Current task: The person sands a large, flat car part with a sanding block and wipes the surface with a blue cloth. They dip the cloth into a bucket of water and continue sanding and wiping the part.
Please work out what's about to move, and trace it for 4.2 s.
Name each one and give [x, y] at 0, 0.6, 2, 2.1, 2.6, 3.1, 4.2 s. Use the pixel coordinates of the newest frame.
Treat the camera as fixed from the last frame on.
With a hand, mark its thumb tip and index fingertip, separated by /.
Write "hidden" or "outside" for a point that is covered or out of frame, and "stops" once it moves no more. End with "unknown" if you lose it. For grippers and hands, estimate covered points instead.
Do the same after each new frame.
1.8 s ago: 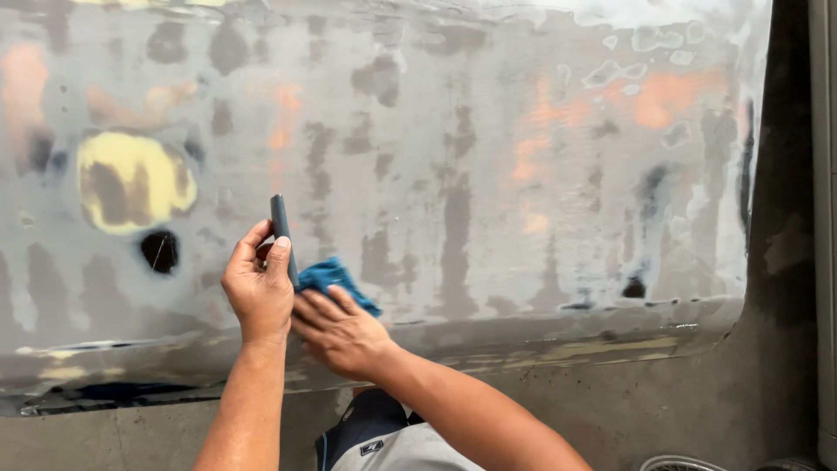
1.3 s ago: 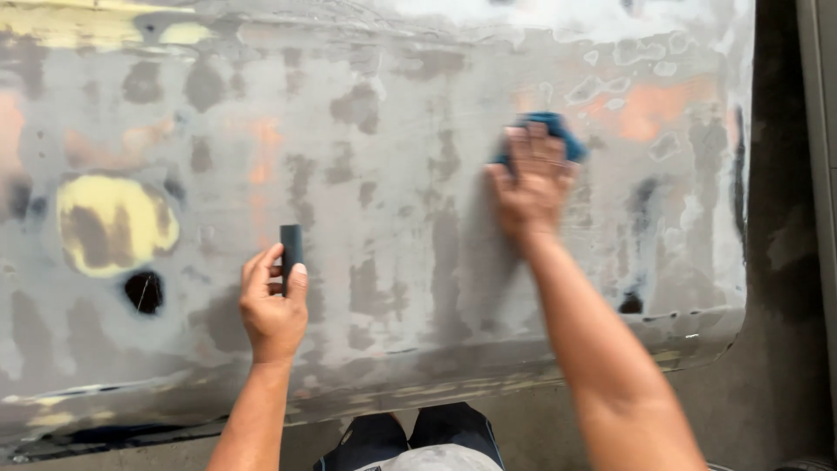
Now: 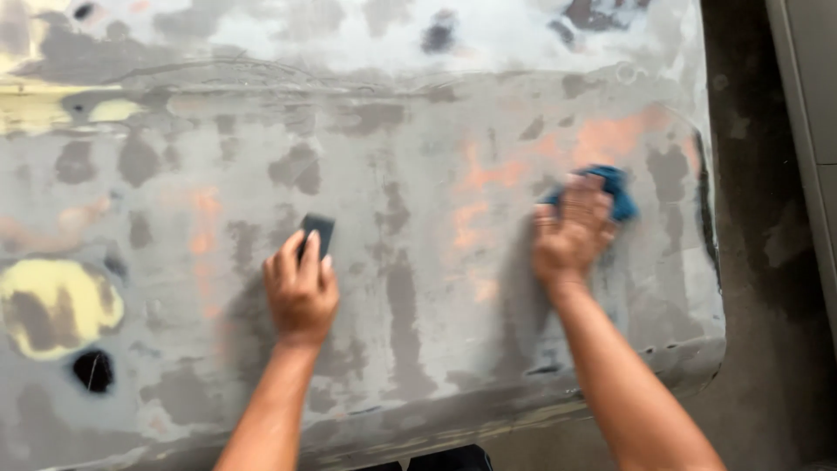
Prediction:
dark sanding block: [315, 242] [400, 145] [301, 171] [283, 188] [354, 244] [441, 199] [405, 279]
blue cloth: [595, 196] [530, 146] [534, 151] [535, 148] [704, 189] [699, 189] [681, 187]
left hand: [324, 261]/[314, 236] [389, 180]/[393, 148] [314, 194]/[298, 165] [312, 208]/[293, 184] [385, 262]/[370, 236] [463, 219]/[448, 195] [415, 299]/[404, 274]
right hand: [544, 204]/[579, 174] [480, 168]/[504, 130] [491, 171]/[504, 133] [491, 175]/[503, 137] [659, 196]/[690, 167] [653, 204]/[670, 173] [639, 202]/[654, 171]

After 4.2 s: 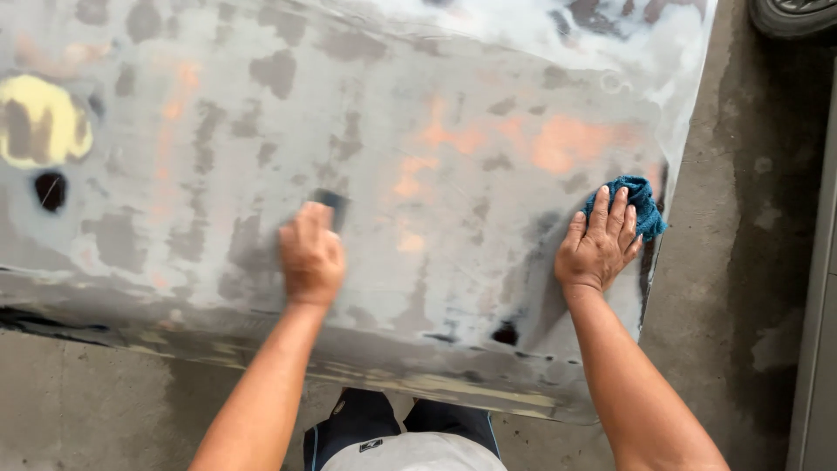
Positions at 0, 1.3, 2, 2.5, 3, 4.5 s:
dark sanding block: [327, 212] [384, 307] [383, 315] [429, 346] [412, 310] [438, 268]
blue cloth: [625, 211] [527, 292] [530, 278] [529, 277] [535, 279] [503, 229]
left hand: [331, 235]/[328, 207] [374, 326]/[378, 299] [386, 342]/[379, 315] [402, 357]/[406, 331] [398, 336]/[407, 309] [401, 278]/[412, 249]
right hand: [581, 216]/[605, 189] [484, 306]/[508, 275] [487, 295]/[509, 262] [489, 292]/[511, 260] [491, 293]/[515, 261] [462, 253]/[476, 217]

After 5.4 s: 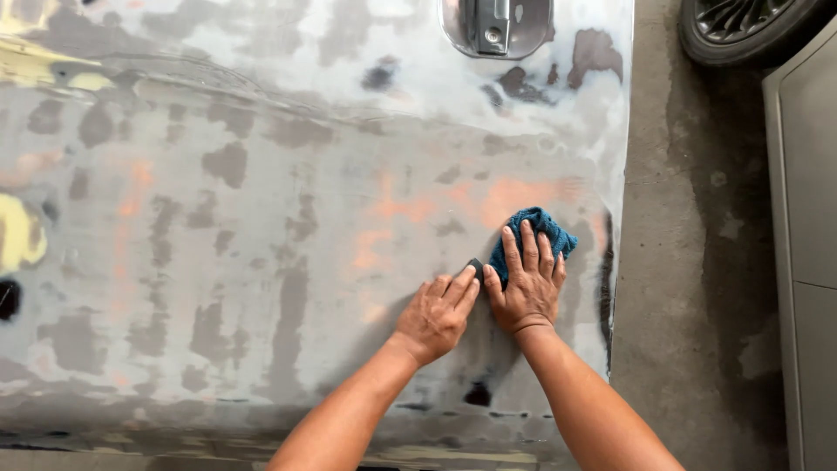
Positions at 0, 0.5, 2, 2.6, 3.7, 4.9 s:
dark sanding block: [472, 272] [474, 235] [407, 263] [262, 250] [219, 336] [481, 375]
blue cloth: [531, 243] [533, 243] [528, 241] [526, 239] [503, 198] [562, 333]
left hand: [446, 293]/[456, 263] [450, 265]/[471, 240] [390, 293]/[404, 269] [297, 267]/[287, 243] [234, 356]/[217, 332] [465, 409]/[477, 375]
right hand: [486, 268]/[508, 228] [489, 268]/[508, 228] [484, 265]/[504, 225] [481, 260]/[502, 224] [458, 223]/[482, 188] [546, 357]/[542, 332]

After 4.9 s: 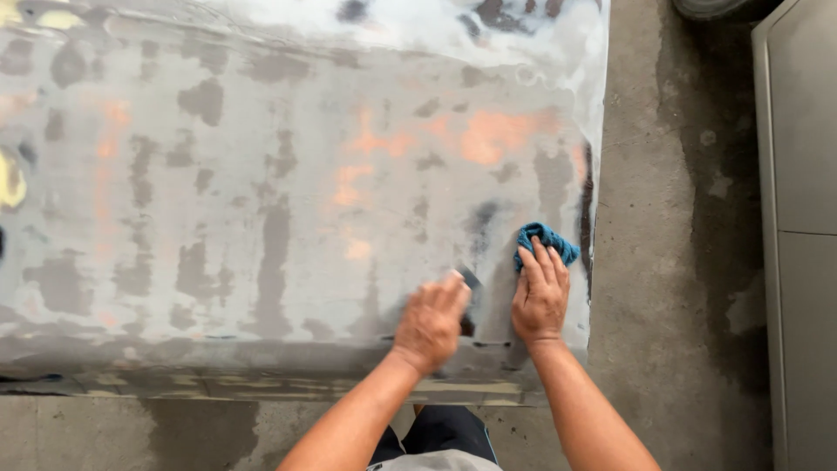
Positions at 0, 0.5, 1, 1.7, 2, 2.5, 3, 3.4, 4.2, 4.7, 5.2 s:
dark sanding block: [466, 283] [415, 315] [467, 307] [481, 328] [626, 265] [563, 276] [578, 315] [576, 299] [562, 348] [537, 347] [535, 288]
blue cloth: [544, 249] [391, 234] [418, 230] [318, 292] [328, 290] [476, 296] [480, 293] [482, 292] [475, 287] stops
left hand: [449, 312]/[461, 282] [398, 312]/[392, 282] [454, 258]/[427, 209] [348, 303]/[309, 277] [368, 282]/[326, 255] [518, 313]/[499, 270] [519, 306]/[496, 265] [517, 305]/[488, 265] [508, 299]/[483, 259] stops
right hand: [528, 272]/[526, 249] [389, 248]/[385, 218] [482, 358]/[464, 327] [472, 373]/[473, 338] [575, 310]/[608, 271] [554, 331]/[559, 286] [605, 341]/[587, 330] [603, 318]/[587, 312] [580, 360]/[564, 342] [546, 343]/[540, 328] [546, 304]/[548, 284]

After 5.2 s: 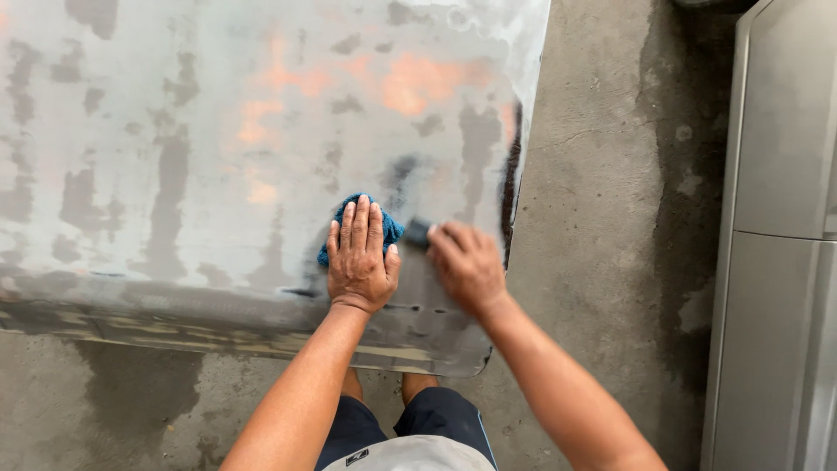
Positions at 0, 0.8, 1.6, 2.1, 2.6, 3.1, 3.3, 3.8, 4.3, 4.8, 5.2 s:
dark sanding block: [421, 235] [404, 275] [345, 264] [209, 302] [293, 290] [410, 308] [418, 302] [506, 277] [475, 274] [452, 287] [330, 285]
blue cloth: [360, 230] [289, 236] [154, 245] [156, 245] [156, 250] [242, 297] [312, 301] [460, 299] [240, 272] [183, 279] [153, 281]
left hand: [392, 248]/[373, 204] [320, 244]/[300, 204] [198, 256]/[168, 213] [192, 261]/[174, 216] [194, 262]/[171, 218] [278, 307]/[255, 268] [347, 316]/[333, 279] [489, 323]/[494, 288] [272, 270]/[239, 240] [219, 289]/[197, 250] [189, 291]/[165, 251]
right hand: [433, 253]/[433, 231] [418, 292]/[414, 272] [354, 279]/[358, 255] [219, 319]/[205, 298] [293, 307]/[295, 289] [414, 325]/[418, 304] [431, 316]/[432, 296] [501, 284]/[516, 269] [464, 282]/[479, 267] [439, 300]/[447, 283] [330, 304]/[328, 285]

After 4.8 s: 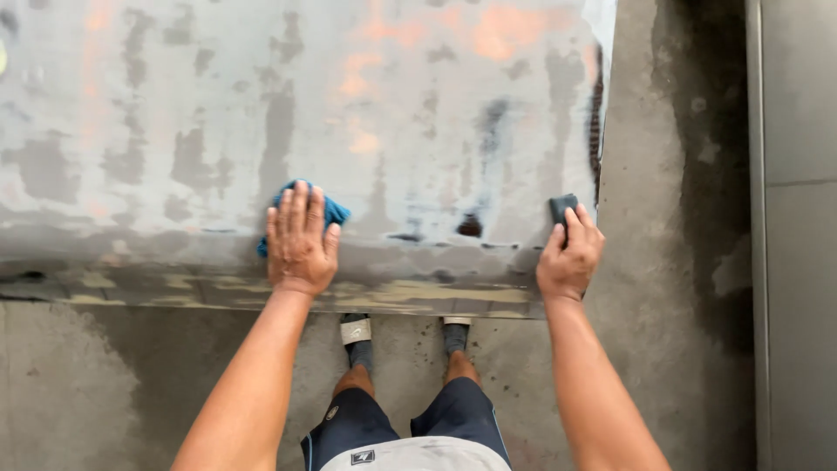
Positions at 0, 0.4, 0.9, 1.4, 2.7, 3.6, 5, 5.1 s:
dark sanding block: [564, 212] [443, 217] [400, 209] [365, 207] [532, 59] [521, 20] outside outside
blue cloth: [302, 217] [274, 220] [270, 215] [289, 180] [462, 61] [158, 74] [145, 63] [147, 65]
left hand: [334, 227]/[314, 189] [306, 230]/[283, 190] [304, 226]/[281, 186] [324, 190]/[294, 148] [493, 87]/[494, 40] [197, 72]/[148, 38] [184, 60]/[136, 28] [187, 62]/[138, 30]
right hand: [550, 227]/[557, 209] [444, 235]/[441, 217] [409, 231]/[398, 209] [395, 227]/[373, 201] [524, 78]/[530, 58] [510, 30]/[520, 15] outside [363, 30]/outside

